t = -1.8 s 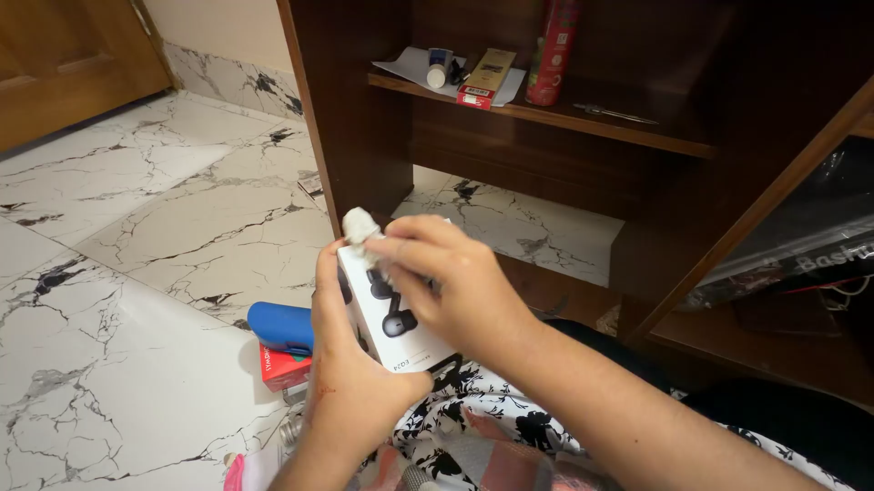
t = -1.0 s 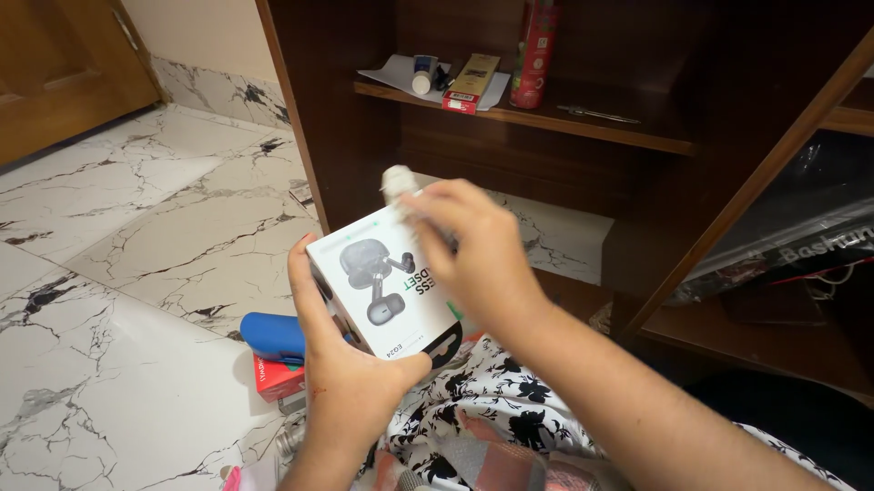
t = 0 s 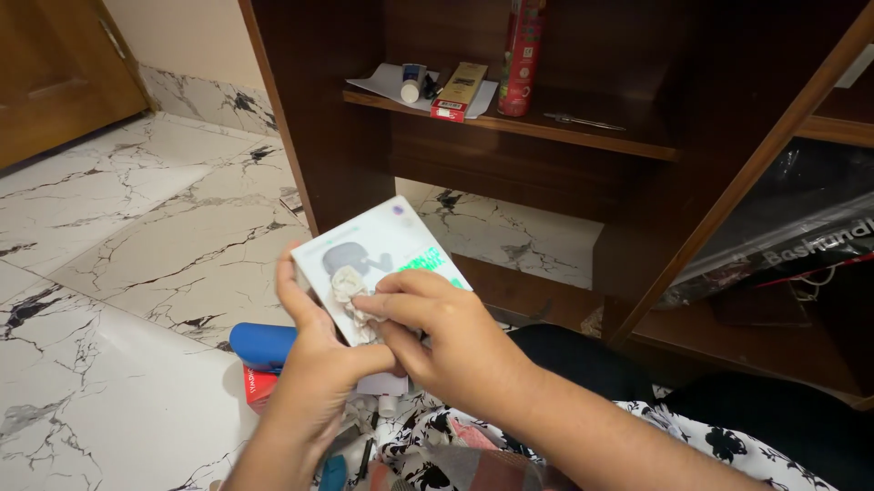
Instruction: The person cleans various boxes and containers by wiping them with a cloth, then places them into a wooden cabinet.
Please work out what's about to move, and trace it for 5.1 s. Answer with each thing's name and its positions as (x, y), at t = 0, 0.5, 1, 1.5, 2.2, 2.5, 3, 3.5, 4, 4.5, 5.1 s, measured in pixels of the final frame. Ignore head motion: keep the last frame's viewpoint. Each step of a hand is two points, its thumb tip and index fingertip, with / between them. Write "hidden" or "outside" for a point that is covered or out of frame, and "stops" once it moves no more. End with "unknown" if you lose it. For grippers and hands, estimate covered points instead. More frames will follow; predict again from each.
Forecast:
white and green wireless headset box: (380, 267) (368, 283) (396, 293) (424, 271) (404, 255) (372, 247) (354, 239) (334, 226) (424, 259) (411, 253) (419, 263)
crumpled white cloth: (351, 293) (374, 293) (366, 277) (379, 329) (434, 239) (411, 306) (427, 242) (447, 210) (499, 176) (455, 231) (460, 236)
left hand: (389, 352)/(302, 238) (306, 281)/(303, 276) (350, 297)/(387, 284) (375, 261)/(416, 264) (385, 269)/(397, 254) (319, 272)/(351, 240) (299, 260)/(284, 273) (270, 253)/(258, 266) (375, 265)/(411, 244) (395, 265)/(416, 244) (404, 238)/(455, 233)
right hand: (386, 330)/(362, 307) (417, 339)/(381, 308) (423, 313)/(388, 289) (444, 350)/(409, 342) (451, 276)/(442, 251) (438, 340)/(415, 319) (444, 281)/(427, 256) (468, 246)/(463, 221) (516, 218)/(509, 196) (458, 288)/(457, 266) (481, 281)/(471, 260)

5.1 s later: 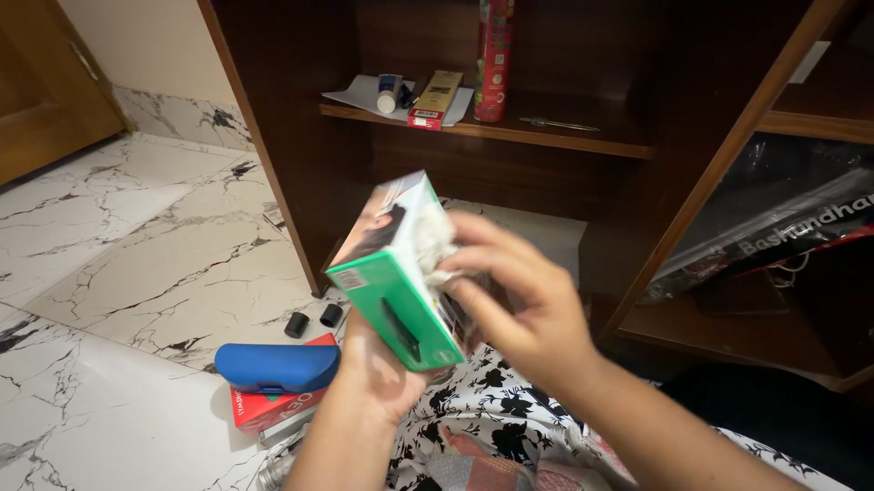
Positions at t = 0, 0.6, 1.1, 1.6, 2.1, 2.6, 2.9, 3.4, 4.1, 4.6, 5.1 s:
white and green wireless headset box: (399, 273) (431, 324) (458, 357) (475, 364) (476, 373) (425, 302) (429, 306) (412, 319) (385, 302) (382, 286) (355, 284)
crumpled white cloth: (434, 244) (416, 275) (433, 250) (459, 254) (464, 253) (516, 235) (434, 249) (365, 261) (433, 246) (342, 288) (418, 257)
left hand: (382, 249)/(433, 241) (390, 261)/(447, 279) (429, 297)/(462, 292) (453, 387)/(446, 251) (444, 422)/(441, 236) (361, 321)/(381, 242) (358, 275)/(410, 249) (347, 282)/(387, 261) (330, 283)/(380, 251) (303, 269)/(351, 249) (274, 259)/(326, 226)
right hand: (457, 288)/(447, 268) (457, 314)/(419, 286) (461, 286)/(433, 257) (480, 260)/(455, 257) (480, 259)/(463, 254) (528, 216)/(508, 213) (456, 285)/(440, 262) (418, 312)/(374, 272) (392, 315)/(429, 255) (382, 414)/(358, 308) (467, 338)/(425, 271)

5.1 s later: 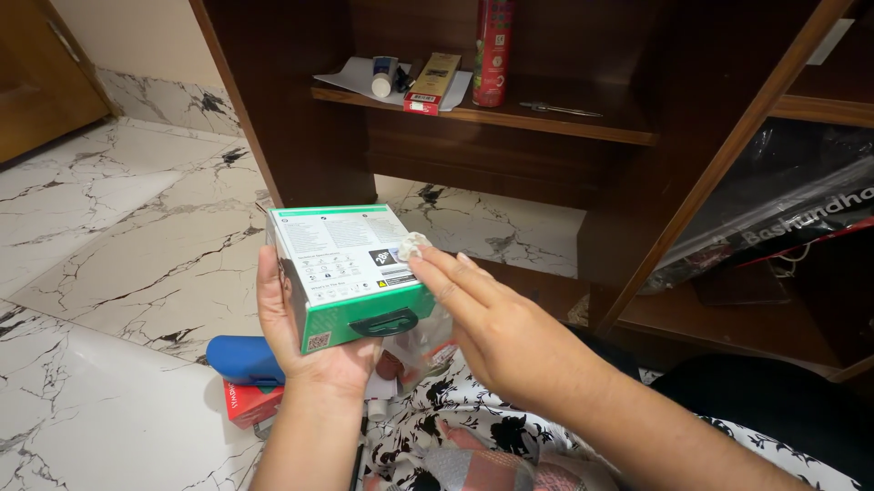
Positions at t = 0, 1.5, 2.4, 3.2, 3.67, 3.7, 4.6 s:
white and green wireless headset box: (348, 276) (396, 317) (120, 468) hidden hidden hidden outside
crumpled white cloth: (412, 247) (458, 302) (365, 436) (370, 381) (375, 358) (375, 357) (277, 312)
left hand: (264, 251)/(318, 216) (331, 281)/(374, 273) (124, 416)/(76, 408) (249, 400)/(214, 328) (244, 388)/(210, 345) (242, 387)/(204, 343) (241, 294)/(300, 275)
right hand: (463, 328)/(420, 261) (460, 307)/(437, 308) (395, 409)/(357, 419) (404, 340)/(367, 370) (396, 340)/(376, 339) (396, 339)/(377, 338) (318, 332)/(294, 296)

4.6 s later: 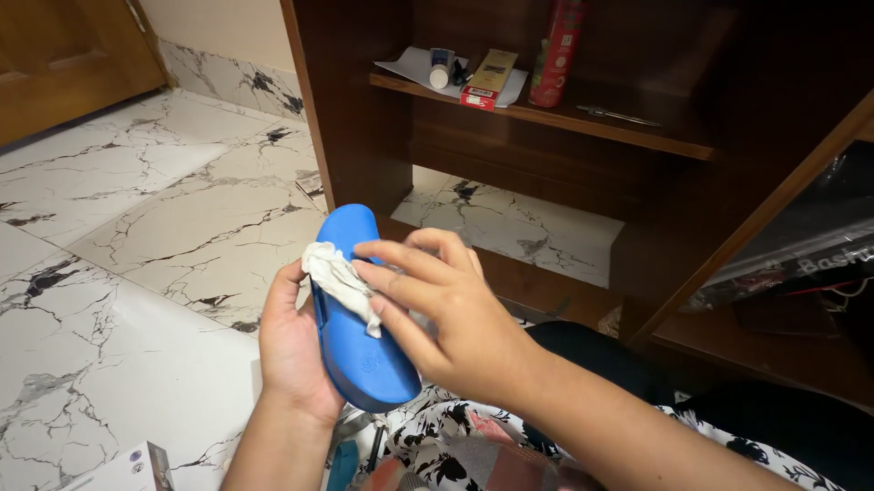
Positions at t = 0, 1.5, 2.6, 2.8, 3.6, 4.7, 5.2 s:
crumpled white cloth: (340, 282) (388, 214) (392, 286) (431, 227) (408, 286) (422, 272) (425, 270)
blue glasses case: (363, 311) (390, 292) (408, 297) (436, 318) (422, 301) (399, 265) (371, 264)
left hand: (297, 262)/(351, 251) (330, 235)/(385, 239) (375, 243)/(415, 261) (394, 259)/(429, 259) (371, 233)/(420, 245) (344, 211)/(407, 212) (305, 256)/(346, 220)
right hand: (377, 307)/(357, 269) (420, 211)/(401, 193) (436, 280)/(419, 258) (465, 230)/(451, 210) (440, 283)/(421, 262) (449, 269)/(430, 249) (456, 260)/(436, 236)

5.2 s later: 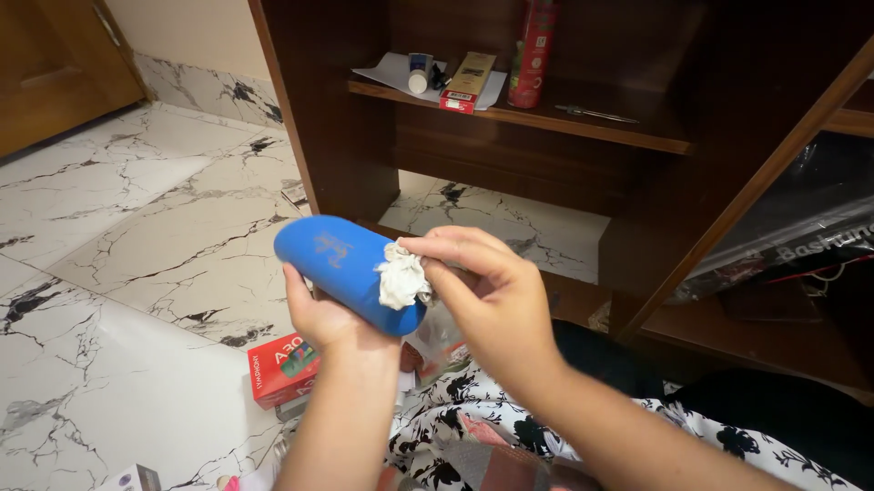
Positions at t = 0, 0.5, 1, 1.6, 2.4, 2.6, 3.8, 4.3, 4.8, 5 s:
crumpled white cloth: (402, 277) (361, 395) (408, 346) (424, 339) (367, 287) (327, 326) (406, 256) (513, 223) (376, 309) (402, 280)
blue glasses case: (348, 273) (264, 288) (201, 415) (235, 422) stops
red A30 phone box: (283, 368) (283, 368) (283, 368) (283, 368) (353, 314) (394, 277) (403, 287) (409, 273) (413, 250) (414, 259)
left hand: (285, 268)/(325, 230) (202, 304)/(231, 274) (153, 408)/(170, 399) (278, 423)/(244, 340) (387, 352)/(335, 281) (409, 327)/(355, 276) (420, 361)/(359, 281) (410, 353)/(341, 283) (409, 334)/(345, 270) (409, 340)/(346, 265)
right hand: (432, 265)/(411, 242) (386, 375)/(363, 357) (419, 333)/(400, 325) (427, 332)/(416, 327) (389, 286)/(375, 257) (358, 327)/(341, 298) (431, 273)/(406, 241) (526, 215)/(514, 198) (400, 335)/(380, 294) (427, 301)/(409, 273)

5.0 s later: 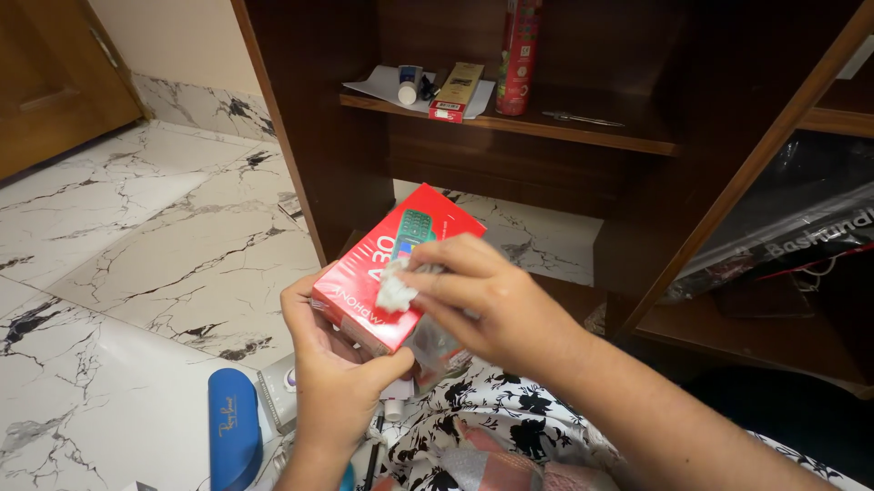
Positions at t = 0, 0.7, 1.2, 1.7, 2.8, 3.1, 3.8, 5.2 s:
crumpled white cloth: (396, 286) (488, 173) (481, 195) (494, 178) (466, 199) (474, 176) (456, 174) (478, 129)
red A30 phone box: (399, 267) (425, 272) (439, 297) (462, 294) (471, 321) (466, 290) (458, 226) (461, 193)
left hand: (405, 346)/(341, 273) (398, 363)/(368, 279) (422, 362)/(402, 287) (433, 365)/(419, 284) (485, 329)/(466, 288) (476, 275)/(442, 247) (421, 181)/(467, 191) (436, 130)/(437, 155)
right hand: (421, 307)/(402, 280) (502, 201)/(485, 196) (496, 210)/(478, 200) (514, 194)/(499, 193) (486, 211)/(477, 209) (499, 189)/(482, 187) (471, 194)/(465, 166) (483, 143)/(476, 122)

